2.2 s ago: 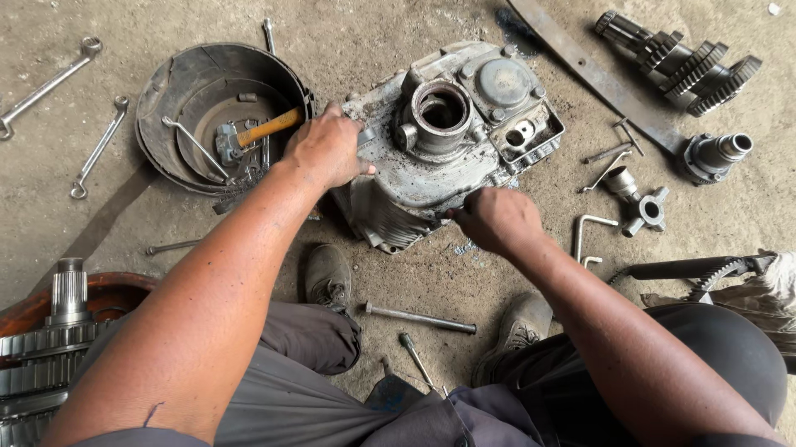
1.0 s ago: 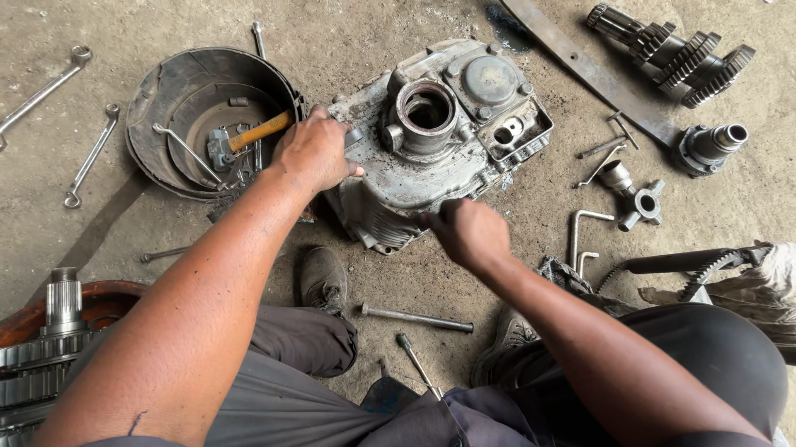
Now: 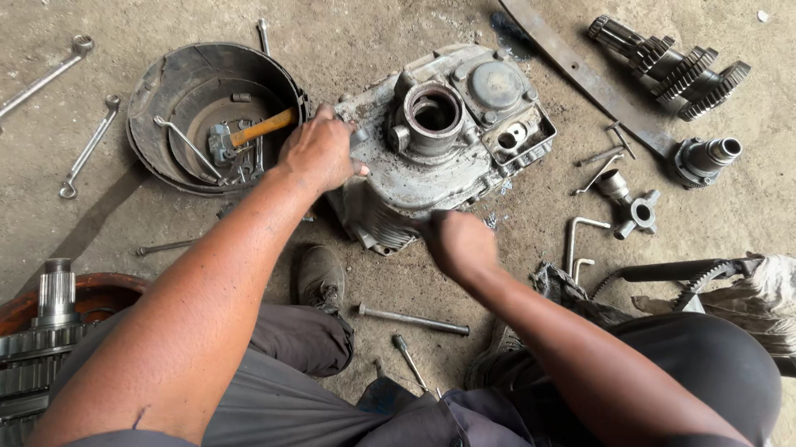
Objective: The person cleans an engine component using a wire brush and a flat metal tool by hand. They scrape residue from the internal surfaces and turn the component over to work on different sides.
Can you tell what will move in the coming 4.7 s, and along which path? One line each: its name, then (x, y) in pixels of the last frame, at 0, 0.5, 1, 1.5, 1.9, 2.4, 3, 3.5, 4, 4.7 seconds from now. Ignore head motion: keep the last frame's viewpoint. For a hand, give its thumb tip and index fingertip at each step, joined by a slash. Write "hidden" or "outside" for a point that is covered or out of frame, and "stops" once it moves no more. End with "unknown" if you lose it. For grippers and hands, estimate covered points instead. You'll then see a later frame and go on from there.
thin flat metal scraper blade: (435, 214) (431, 212) (425, 213) (418, 213) (416, 218) (440, 216) (440, 211) (433, 218) (430, 216) (426, 214)
left hand: (366, 182)/(349, 140) (365, 182)/(344, 142) (364, 179)/(344, 144) (355, 171)/(337, 146) (349, 164)/(338, 145) (337, 157)/(339, 144) (365, 177)/(358, 131) (356, 175)/(347, 152) (357, 184)/(343, 157) (352, 182)/(341, 153)
right hand: (415, 221)/(433, 241) (435, 211)/(462, 233) (407, 216)/(425, 232) (420, 211)/(437, 236) (418, 218)/(442, 240) (447, 215)/(459, 233) (447, 212)/(463, 232) (437, 217)/(451, 240) (430, 219)/(439, 235) (428, 216)/(453, 235)

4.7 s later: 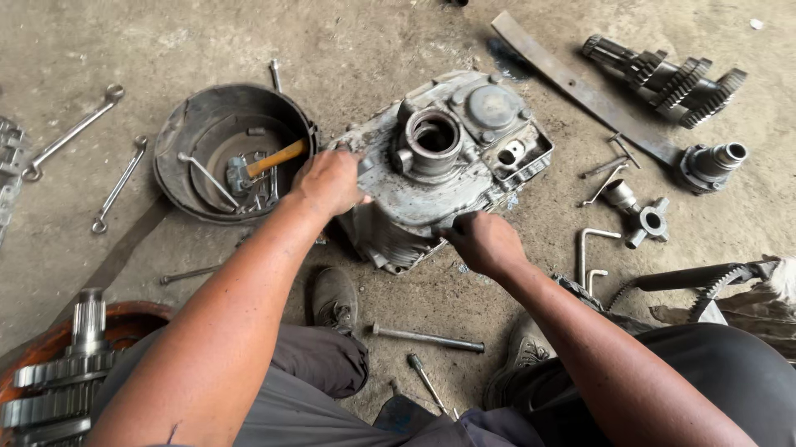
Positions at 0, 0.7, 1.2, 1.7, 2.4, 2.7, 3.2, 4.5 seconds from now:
wire brush with dark handle: (363, 165) (356, 161) (293, 195) (281, 205) (382, 160) (432, 139) (492, 121) (474, 150)
thin flat metal scraper blade: (437, 231) hidden hidden hidden (558, 179) (529, 211) (519, 230) (581, 176)
left hand: (365, 205)/(353, 179) (367, 192)/(361, 165) (354, 173)/(323, 156) (341, 177)/(317, 177) (402, 230)/(377, 218) (441, 174)/(429, 149) (485, 154)/(482, 136) (473, 154)/(472, 151)
right hand: (439, 233)/(465, 249) (434, 238)/(440, 247) (512, 190)/(496, 201) (502, 177)/(492, 194) (557, 186)/(561, 190) (541, 217)/(544, 218) (528, 231)/(533, 239) (592, 184)/(600, 190)

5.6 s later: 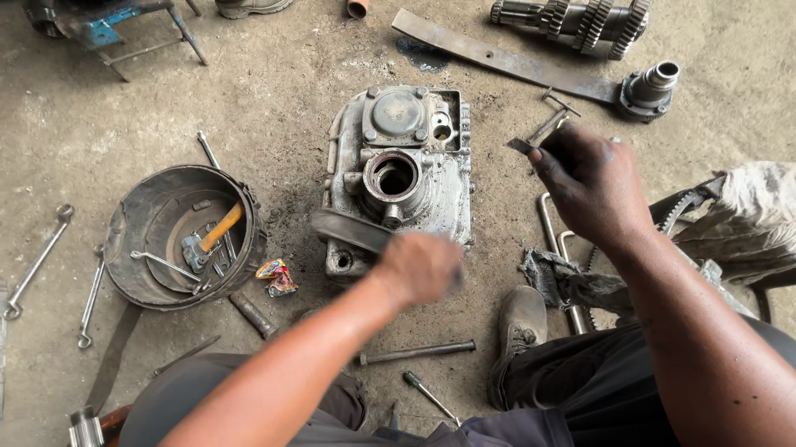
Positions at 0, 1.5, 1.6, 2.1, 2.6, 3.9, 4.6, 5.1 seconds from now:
wire brush with dark handle: (373, 237) (457, 284) (461, 263) (432, 245) (254, 228) (282, 257) stops
thin flat metal scraper blade: (521, 147) (516, 158) (515, 157) (505, 162) (422, 220) (432, 214) (428, 206) (423, 205)
left hand: (466, 269)/(448, 267) (503, 380)/(493, 360) (515, 356)/(511, 342) (492, 319)/(486, 320) (363, 211)/(340, 200) (367, 252)/(355, 218) (375, 260)/(353, 233) (372, 255)/(353, 231)
right hand: (532, 156)/(546, 157) (524, 166)/(540, 165) (524, 164)/(539, 166) (518, 172)/(524, 173) (427, 221)/(431, 224) (433, 209)/(441, 219) (431, 202)/(447, 212) (425, 204)/(438, 210)

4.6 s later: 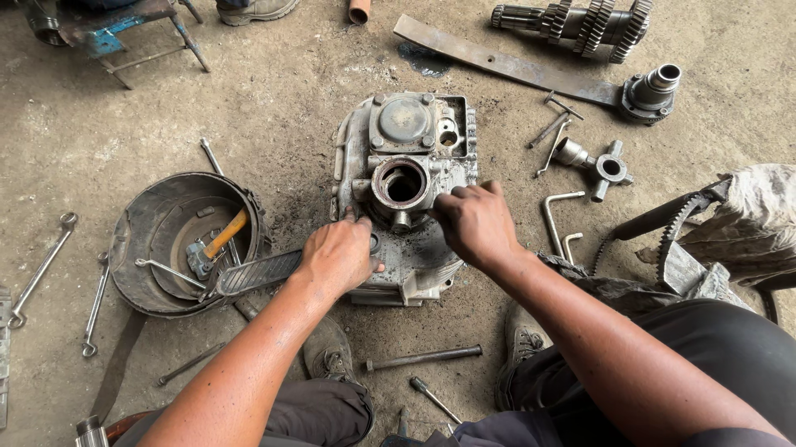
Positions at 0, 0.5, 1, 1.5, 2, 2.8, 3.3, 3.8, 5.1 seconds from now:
left hand: (377, 268)/(355, 241) (374, 263)/(355, 239) (377, 265)/(358, 231) (373, 264)/(356, 235) (374, 262)/(358, 225) (383, 266)/(360, 238) (379, 261)/(358, 238) (380, 261)/(358, 237) (365, 252)/(354, 235)
right hand: (433, 210)/(449, 219) (427, 212)/(439, 218) (435, 215)/(447, 221) (438, 209)/(454, 223) (432, 218)/(453, 230) (446, 225)/(444, 213) (449, 207)/(448, 212) (444, 201)/(433, 212) (430, 219)/(445, 223)

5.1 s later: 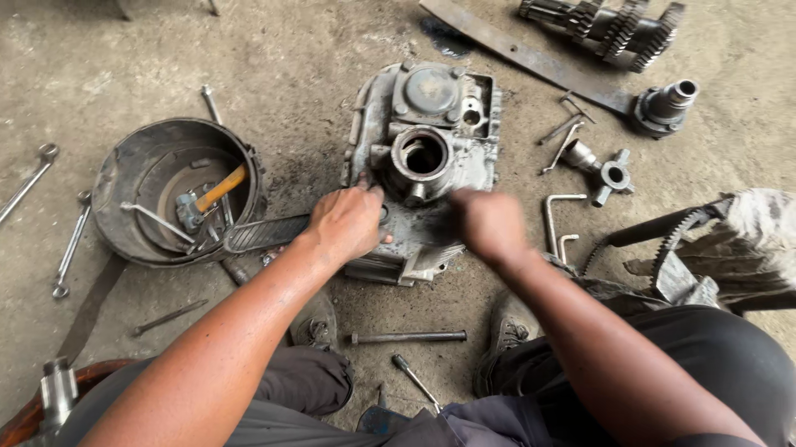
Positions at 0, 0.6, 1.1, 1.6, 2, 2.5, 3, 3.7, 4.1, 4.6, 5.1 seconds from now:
wire brush with dark handle: (292, 230) (290, 234) (291, 232) (284, 227) (388, 184) (445, 164) (588, 191) (612, 102) (618, 82) (599, 107) (544, 113)
thin flat metal scraper blade: hidden hidden hidden (504, 206) (488, 255) (497, 249) (506, 243) stops
left hand: (373, 230)/(363, 211) (383, 239)/(365, 203) (385, 240)/(364, 216) (376, 235)/(358, 215) (414, 207)/(398, 181) (497, 179)/(486, 171) (480, 172)/(451, 130) (416, 150)/(400, 114) (304, 107)/(287, 92) (211, 105)/(206, 110) (233, 102)/(215, 108)
right hand: (442, 203)/(456, 209) (434, 202)/(441, 200) (437, 191)/(452, 200) (511, 214)/(510, 211) (508, 252)/(503, 254) (492, 220)/(482, 201) (580, 195)/(572, 174) (582, 121)/(587, 99) (588, 113)/(628, 95) (582, 140)/(613, 122) (546, 150)/(570, 126)

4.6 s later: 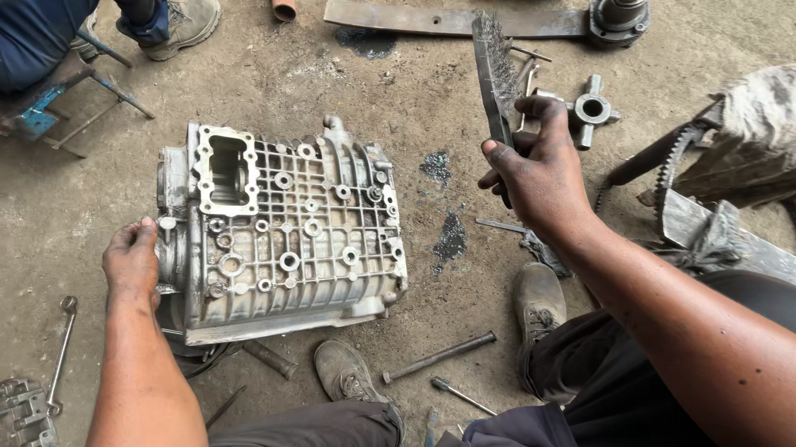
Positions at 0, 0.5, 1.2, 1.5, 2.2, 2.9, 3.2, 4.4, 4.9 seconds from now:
wire brush with dark handle: (496, 99) (448, 120) (424, 172) (363, 206) (388, 263) (447, 211) (468, 184) (515, 121) (612, 114)
left hand: (148, 223)/(149, 226) (161, 216)/(152, 226) (180, 208)/(170, 216) (196, 205)/(183, 212) (199, 200)/(180, 206) (249, 190)/(210, 184) (337, 187)/(313, 168) (377, 207)/(366, 206) (358, 228)/(358, 234)
right hand: (489, 144)/(521, 105) (462, 161)/(483, 120) (435, 213)/(450, 174) (378, 239)/(385, 200) (411, 305)/(407, 276) (451, 233)/(453, 221) (472, 212)/(476, 197) (500, 166)/(507, 146) (609, 139)/(610, 133)

